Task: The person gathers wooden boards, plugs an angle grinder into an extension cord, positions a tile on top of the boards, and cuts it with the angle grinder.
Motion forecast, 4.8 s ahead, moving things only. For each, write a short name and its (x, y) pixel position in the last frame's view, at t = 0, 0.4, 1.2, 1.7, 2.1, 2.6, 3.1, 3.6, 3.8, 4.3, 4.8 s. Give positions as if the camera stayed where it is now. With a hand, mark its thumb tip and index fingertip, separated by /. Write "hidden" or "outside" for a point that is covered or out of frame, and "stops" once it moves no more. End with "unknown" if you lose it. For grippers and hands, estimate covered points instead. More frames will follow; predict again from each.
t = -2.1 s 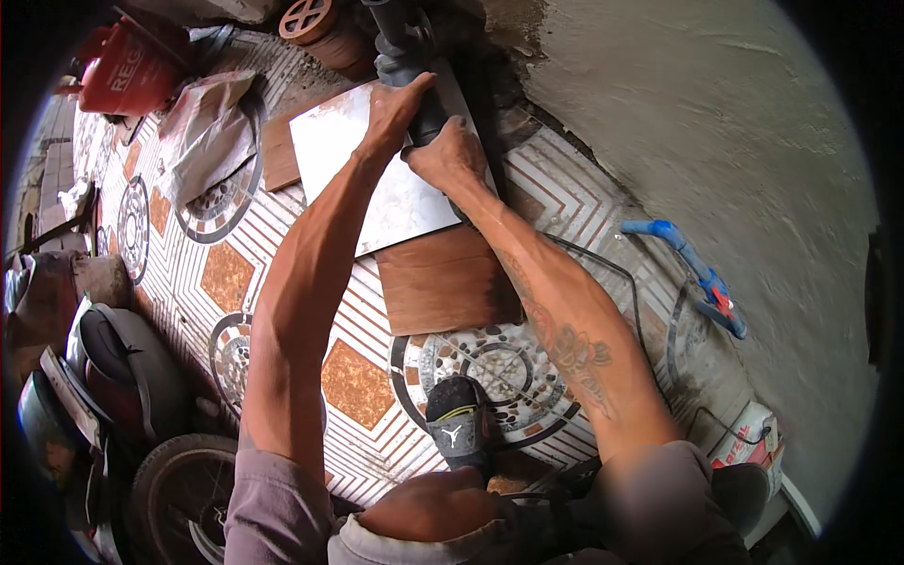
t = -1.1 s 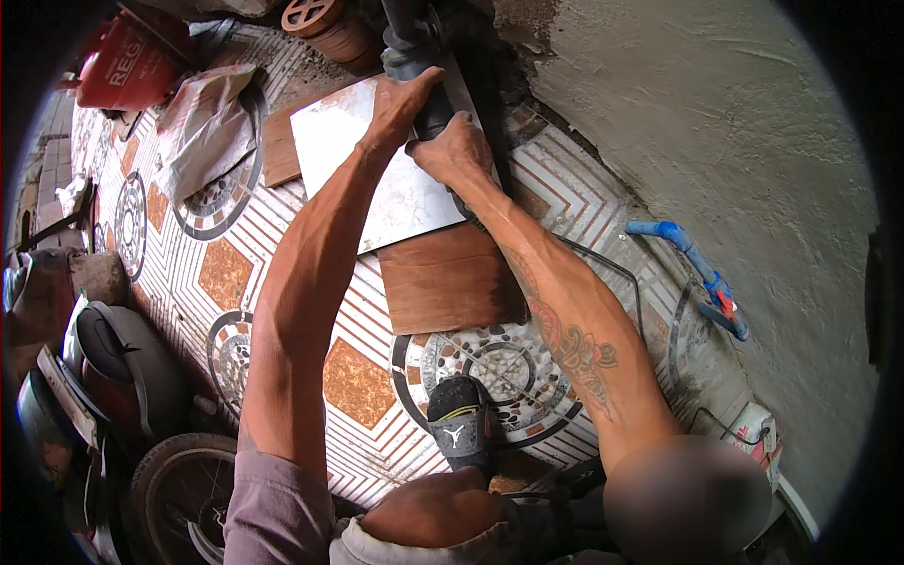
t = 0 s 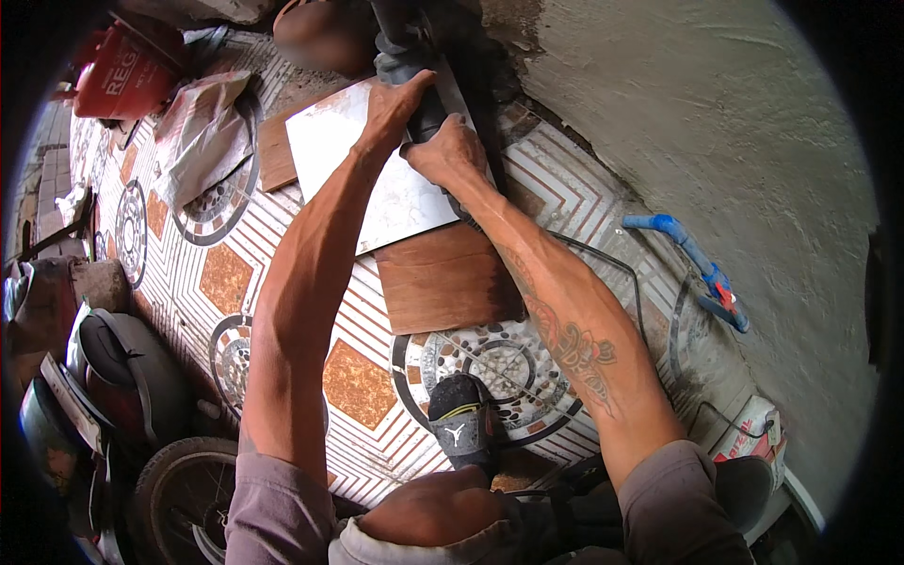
dark angle grinder: (421, 97) (420, 102) (423, 111) (424, 117) (431, 122) (432, 130) (435, 138) (436, 144) (439, 147) (442, 155) (443, 162)
left hand: (436, 76)/(417, 81) (434, 80)/(416, 86) (440, 89)/(422, 103) (438, 96)/(424, 109) (445, 104)/(428, 114) (447, 109)/(432, 124) (448, 116)/(434, 128) (449, 123)/(439, 134) unknown
right hand: (410, 153)/(449, 133) (414, 160)/(451, 135) (415, 168)/(451, 148) (419, 176)/(454, 153) (421, 182)/(457, 158) (424, 188)/(459, 167) (425, 195)/(464, 172) (431, 204)/(464, 178) (435, 206)/(466, 181) (435, 215)/(470, 188) (438, 221)/(471, 196)

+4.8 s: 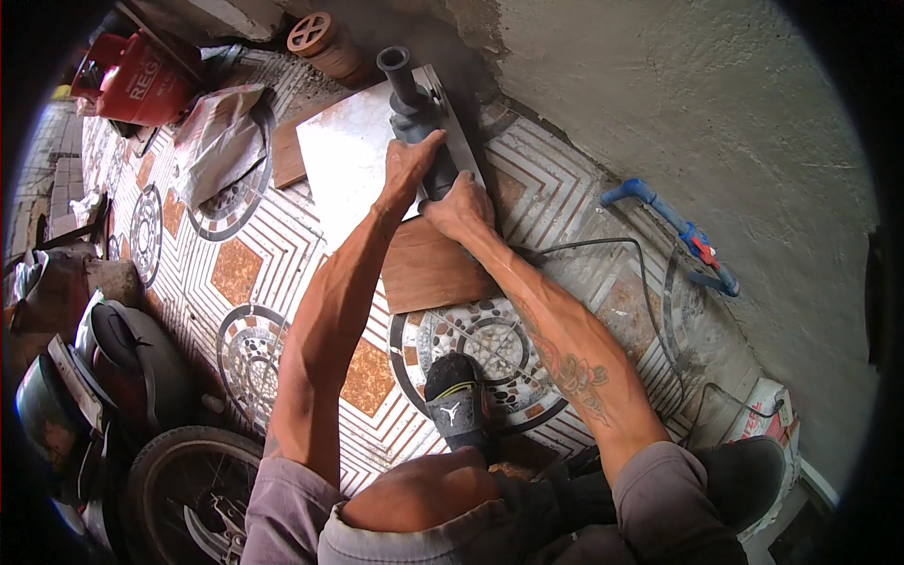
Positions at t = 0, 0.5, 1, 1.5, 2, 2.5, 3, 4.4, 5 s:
dark angle grinder: (431, 155) (434, 162) (433, 166) (436, 174) (437, 179) (441, 186) (445, 193) (454, 215) (456, 228)
left hand: (441, 135)/(431, 148) (444, 141)/(436, 158) (444, 147)/(436, 162) (449, 156)/(438, 162) (449, 160)/(441, 173) (453, 167)/(442, 180) (457, 174)/(448, 182) (468, 200)/(457, 206) (472, 212)/(460, 216)
right hand: (427, 206)/(458, 185) (425, 213)/(462, 190) (426, 219)/(462, 198) (427, 223)/(466, 205) (427, 226)/(469, 212) (431, 235)/(472, 219) unknown

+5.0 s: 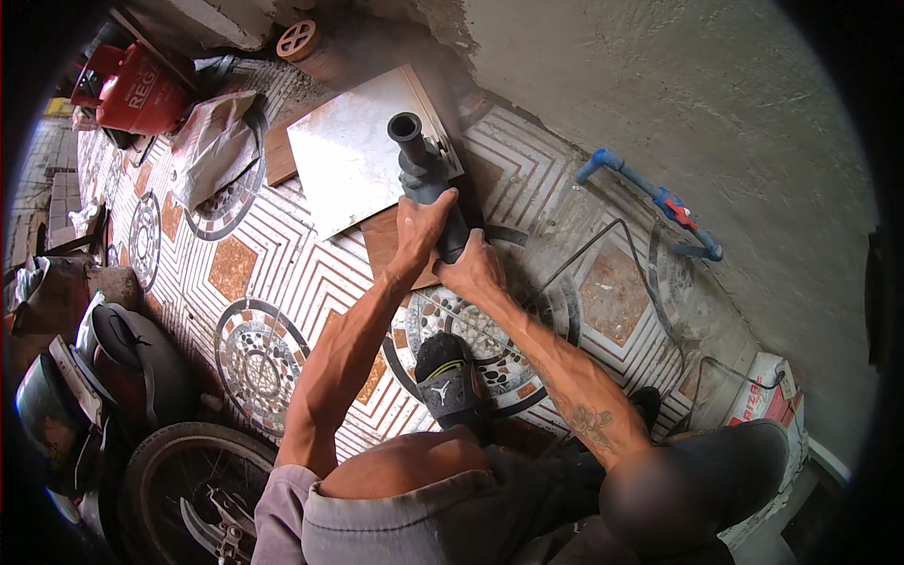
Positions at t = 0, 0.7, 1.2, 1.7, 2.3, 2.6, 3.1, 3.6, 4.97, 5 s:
dark angle grinder: (441, 210) (451, 225) (441, 225) (429, 198) (511, 208) (494, 215) (484, 187) (482, 198) (429, 205) (429, 205)
white marbled tile: (367, 151) (367, 151) (367, 151) (367, 151) (367, 151) (367, 151) (367, 151) (362, 152) (299, 197) (299, 197)
left hand: (455, 194)/(444, 200) (463, 210)/(448, 211) (454, 209)/(442, 205) (439, 188)/(436, 190) (511, 195)/(502, 193) (498, 203)/(502, 218) (338, 231)/(335, 230) (303, 198)/(311, 206) (244, 247)/(251, 244) (245, 248)/(252, 245)
right hand: (440, 263)/(469, 245) (447, 278)/(479, 261) (447, 281)/(474, 257) (437, 265)/(461, 241) (528, 272)/(554, 244) (518, 277)/(541, 244) (504, 247)/(529, 217) (501, 254)/(521, 228) (439, 251)/(448, 246) (439, 250)/(448, 246)

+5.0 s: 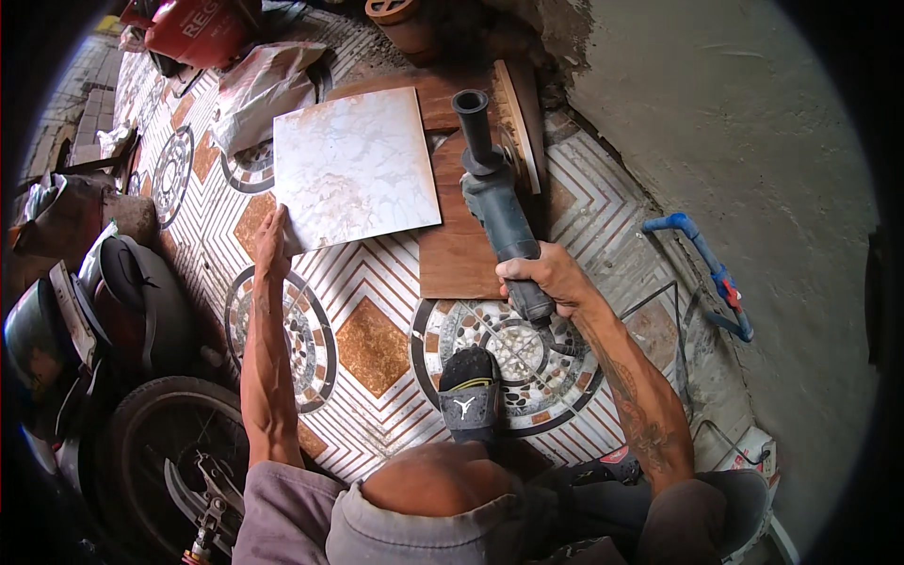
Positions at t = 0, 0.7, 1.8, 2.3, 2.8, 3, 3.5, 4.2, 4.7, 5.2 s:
dark angle grinder: (503, 219) (505, 218) (443, 157) (445, 157) (446, 158) (446, 161) (446, 163) (445, 165) (449, 167) (461, 149)
white marbled tile: (353, 168) (374, 176) (421, 219) stops
left hand: (282, 208)/(290, 206) (307, 221)/(319, 215) (384, 172)/(385, 180) (442, 129)/(433, 144) (447, 132)/(433, 141) (447, 133)/(434, 143) (446, 134)/(435, 147) (448, 137)/(435, 152) (448, 139)/(438, 158) (447, 131)/(434, 138)
right hand: (505, 270)/(511, 266) (506, 270)/(512, 265) (438, 203)/(452, 198) (443, 201)/(451, 196) (442, 199)/(448, 198) (444, 201)/(451, 200) (443, 200)/(452, 200) (444, 203)/(453, 201) (447, 208)/(455, 207) (457, 185)/(463, 187)

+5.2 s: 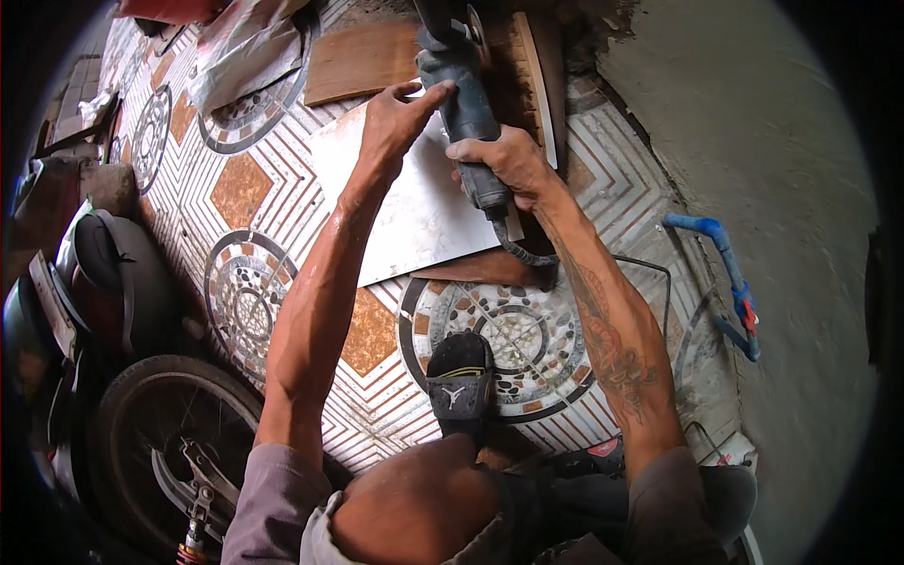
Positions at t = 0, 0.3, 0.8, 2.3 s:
dark angle grinder: (463, 110) (465, 110) (469, 110) (600, 258)
white marbled tile: (414, 186) (414, 186) (408, 181) (362, 191)
left hand: (448, 87)/(432, 94) (424, 94)/(408, 99) (328, 186)/(304, 193) (299, 198)/(300, 166)
right hand: (456, 153)/(464, 154) (459, 157)/(469, 159) (459, 161)/(469, 161) (624, 362)/(627, 316)

